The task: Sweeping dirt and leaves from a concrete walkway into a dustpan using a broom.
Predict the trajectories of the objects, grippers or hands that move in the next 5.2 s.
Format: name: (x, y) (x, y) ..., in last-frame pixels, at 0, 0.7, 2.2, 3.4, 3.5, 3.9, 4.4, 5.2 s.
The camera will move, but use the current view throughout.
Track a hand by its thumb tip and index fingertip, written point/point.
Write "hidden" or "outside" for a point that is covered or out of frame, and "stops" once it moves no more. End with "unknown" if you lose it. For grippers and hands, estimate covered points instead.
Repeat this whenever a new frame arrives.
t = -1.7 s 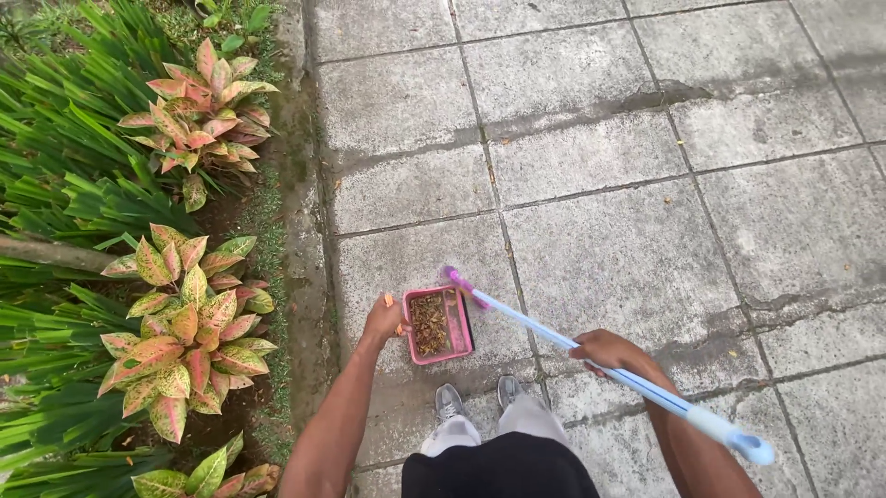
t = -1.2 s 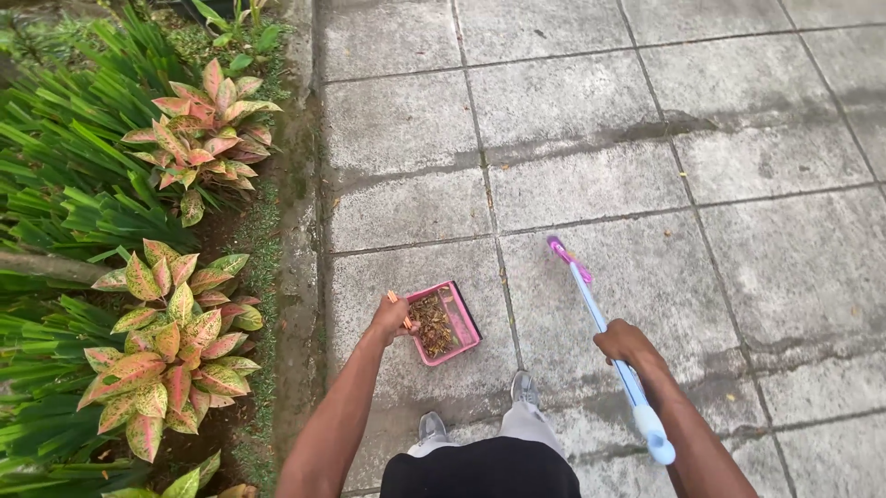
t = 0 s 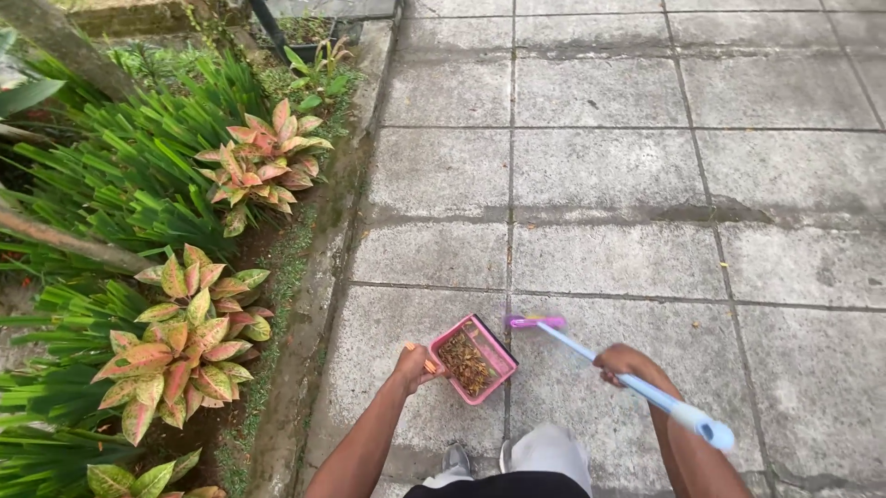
broom with blue handle and purple head: (581, 351) (592, 242) (583, 277) (584, 410) (603, 429) (586, 384) (635, 417) (621, 395)
pink dustpan with orange handle: (471, 360) (514, 349) (520, 384) (502, 468) (500, 466) (504, 466) (510, 472) (530, 478)
left hand: (427, 353)/(432, 351) (475, 384)/(468, 378) (488, 420)/(491, 414) (482, 471)/(484, 464) (480, 474)/(483, 467) (478, 477)/(480, 472) (480, 491)/(482, 489) (496, 474)/(500, 468)
right hand: (595, 362)/(598, 372) (613, 266)/(613, 266) (612, 300)/(608, 296) (617, 438)/(620, 436) (635, 446)/(631, 438) (621, 420)/(616, 408) (673, 432)/(664, 419) (655, 420)/(654, 411)

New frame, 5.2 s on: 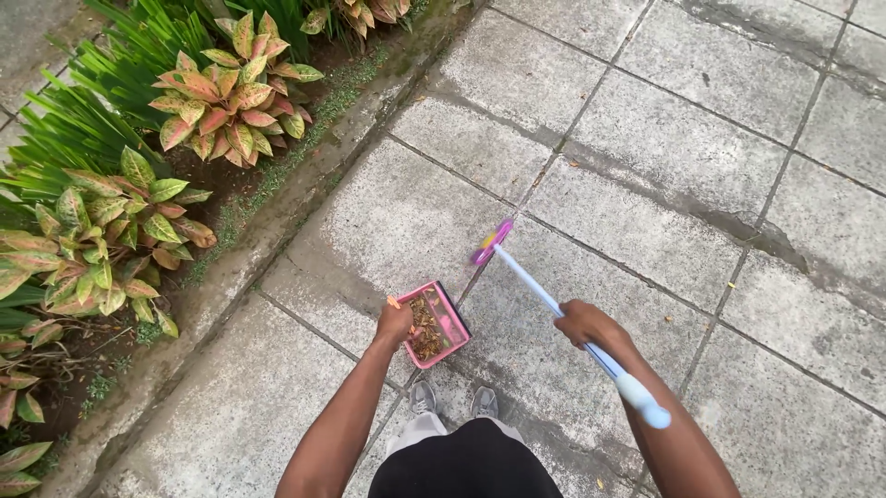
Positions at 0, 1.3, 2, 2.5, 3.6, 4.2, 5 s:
broom with blue handle and purple head: (541, 293) (516, 329) (501, 320) (494, 327) (522, 305) (416, 283) (307, 238)
pink dustpan with orange handle: (432, 325) (414, 339) (410, 341) (409, 344) (402, 335) (312, 301) (241, 291)
left hand: (407, 305)/(414, 305) (380, 338)/(386, 344) (390, 330)/(394, 327) (384, 338)/(387, 337) (352, 326)/(361, 328) (242, 334)/(249, 332) (186, 310)/(186, 305)
right hand: (556, 321)/(561, 322) (540, 347)/(540, 338) (525, 339)/(528, 334) (516, 351)/(520, 352) (534, 335)/(545, 323) (417, 297)/(429, 310) (318, 263)/(327, 262)

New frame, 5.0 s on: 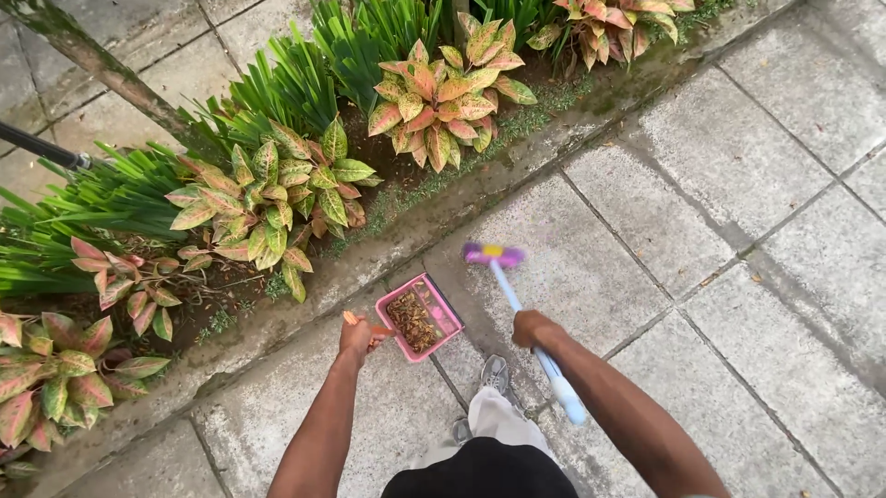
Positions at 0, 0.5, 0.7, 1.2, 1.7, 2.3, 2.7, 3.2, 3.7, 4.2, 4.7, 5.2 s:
broom with blue handle and purple head: (514, 300) (547, 327) (562, 289) (493, 311) (493, 308) (512, 349) (637, 447) outside (671, 489) (640, 460) (622, 491) outside
pink dustpan with orange handle: (418, 318) (428, 304) (433, 305) (419, 293) (408, 295) (418, 290) (517, 309) (604, 355) (591, 366) (583, 358) (583, 361) (674, 441)
left hand: (366, 322)/(365, 315) (385, 282)/(391, 285) (382, 268)/(384, 270) (390, 291)/(392, 290) (382, 273)/(386, 282) (397, 281)/(397, 285) (483, 282)/(488, 291) (563, 280)/(555, 290) (581, 310)/(573, 318) (581, 323)/(571, 328) (603, 329)/(596, 337) (674, 378)/(662, 386)
right hand: (522, 334)/(526, 332) (566, 360)/(566, 360) (564, 324)/(568, 324) (502, 346)/(504, 347) (488, 347)/(491, 349) (517, 400)/(517, 398) (617, 486)/(617, 480) outside outside (620, 474)/(615, 483) outside outside

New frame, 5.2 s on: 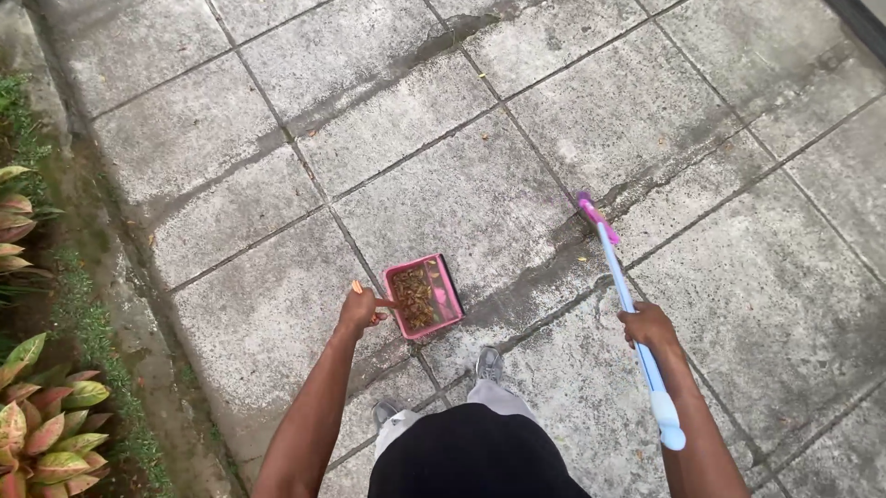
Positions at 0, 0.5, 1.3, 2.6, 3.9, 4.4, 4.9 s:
broom with blue handle and purple head: (622, 290) (634, 275) (559, 278) (537, 92) (485, 48) (469, 22) (485, 10)
pink dustpan with orange handle: (422, 296) (477, 254) (459, 268) (442, 140) (390, 103) (384, 83) (380, 94)
left hand: (367, 290)/(375, 298) (437, 253)/(440, 260) (421, 259)/(433, 270) (416, 141)/(416, 144) (359, 98)/(365, 102) (346, 88)/(348, 96) (305, 109)/(316, 119)
right hand: (619, 315)/(623, 318) (675, 295)/(666, 287) (587, 293)/(584, 294) (549, 110)/(552, 115) (488, 62)/(500, 69) (484, 24)/(491, 33) (496, 29)/(504, 33)

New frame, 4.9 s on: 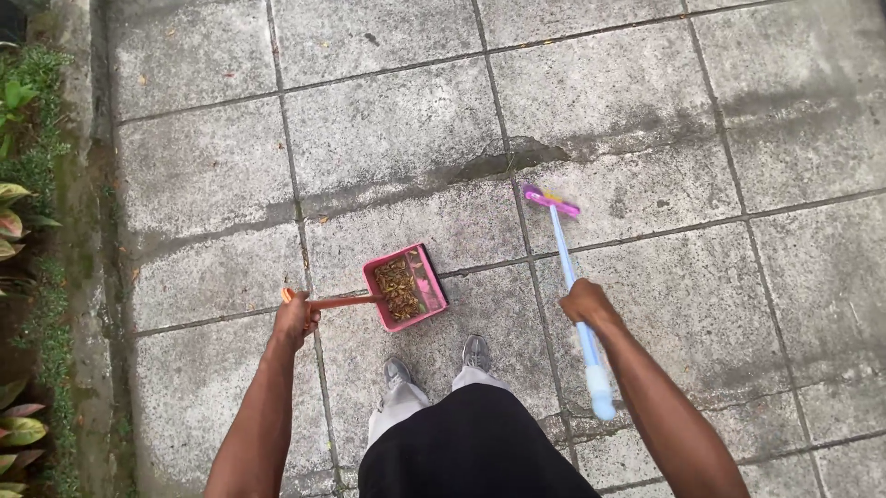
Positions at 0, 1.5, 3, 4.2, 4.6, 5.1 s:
broom with blue handle and purple head: (566, 263) (422, 287) (271, 252) (310, 210) (297, 248) (196, 267)
pink dustpan with orange handle: (404, 288) (332, 279) (259, 322) (234, 325) (228, 319) (200, 352)
left hand: (308, 291)/(316, 305) (252, 276)/(263, 284) (230, 357)/(241, 351) (178, 365)/(193, 363) (192, 339)/(205, 339) (155, 410)/(166, 406)
right hand: (564, 302)/(575, 301) (435, 316)/(443, 312) (290, 245)/(307, 246) (324, 223)/(339, 225) (318, 245)/(325, 249) (213, 279)/(229, 271)

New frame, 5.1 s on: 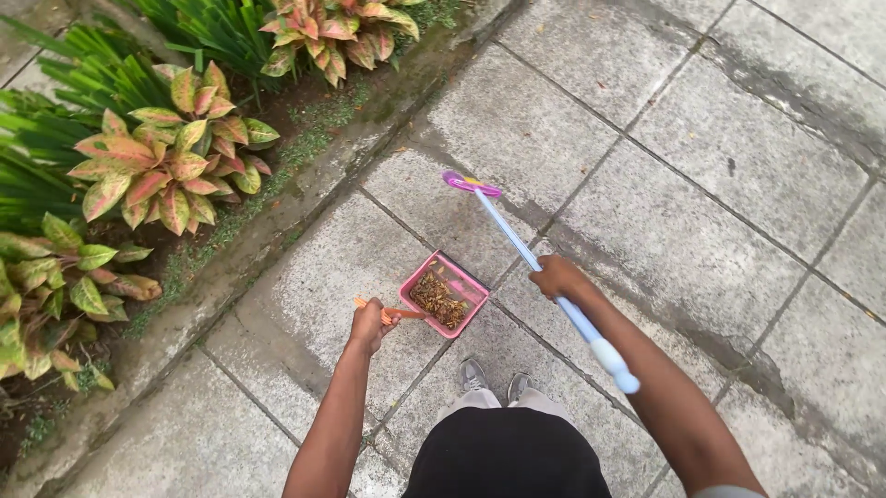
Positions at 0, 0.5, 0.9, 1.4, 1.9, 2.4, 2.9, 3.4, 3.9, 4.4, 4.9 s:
broom with blue handle and purple head: (523, 250) (466, 290) (485, 269) (459, 245) (428, 236) (463, 273) (465, 288) (466, 301) (476, 306) (422, 289) (401, 177)
pink dustpan with orange handle: (443, 295) (387, 308) (389, 307) (385, 297) (359, 278) (340, 268) (367, 259) (368, 262) (360, 264) (341, 270) (305, 246)
left hand: (380, 303)/(387, 306) (348, 319)/(358, 316) (340, 304)/(347, 306) (312, 317)/(321, 317) (316, 290)/(323, 291) (308, 265)/(312, 263) (342, 254)/(345, 249) (344, 253)/(349, 246) (321, 257)/(321, 254) (287, 257)/(293, 258) (260, 267)/(268, 268)
right hand: (532, 274)/(538, 274) (492, 304)/(491, 300) (496, 294)/(504, 300) (479, 255)/(476, 253) (450, 252)/(452, 250) (484, 298)/(496, 304) (485, 306)/(488, 312) (474, 320)/(483, 332) (494, 328)/(502, 341) (443, 305)/(444, 310) (417, 206)/(421, 194)

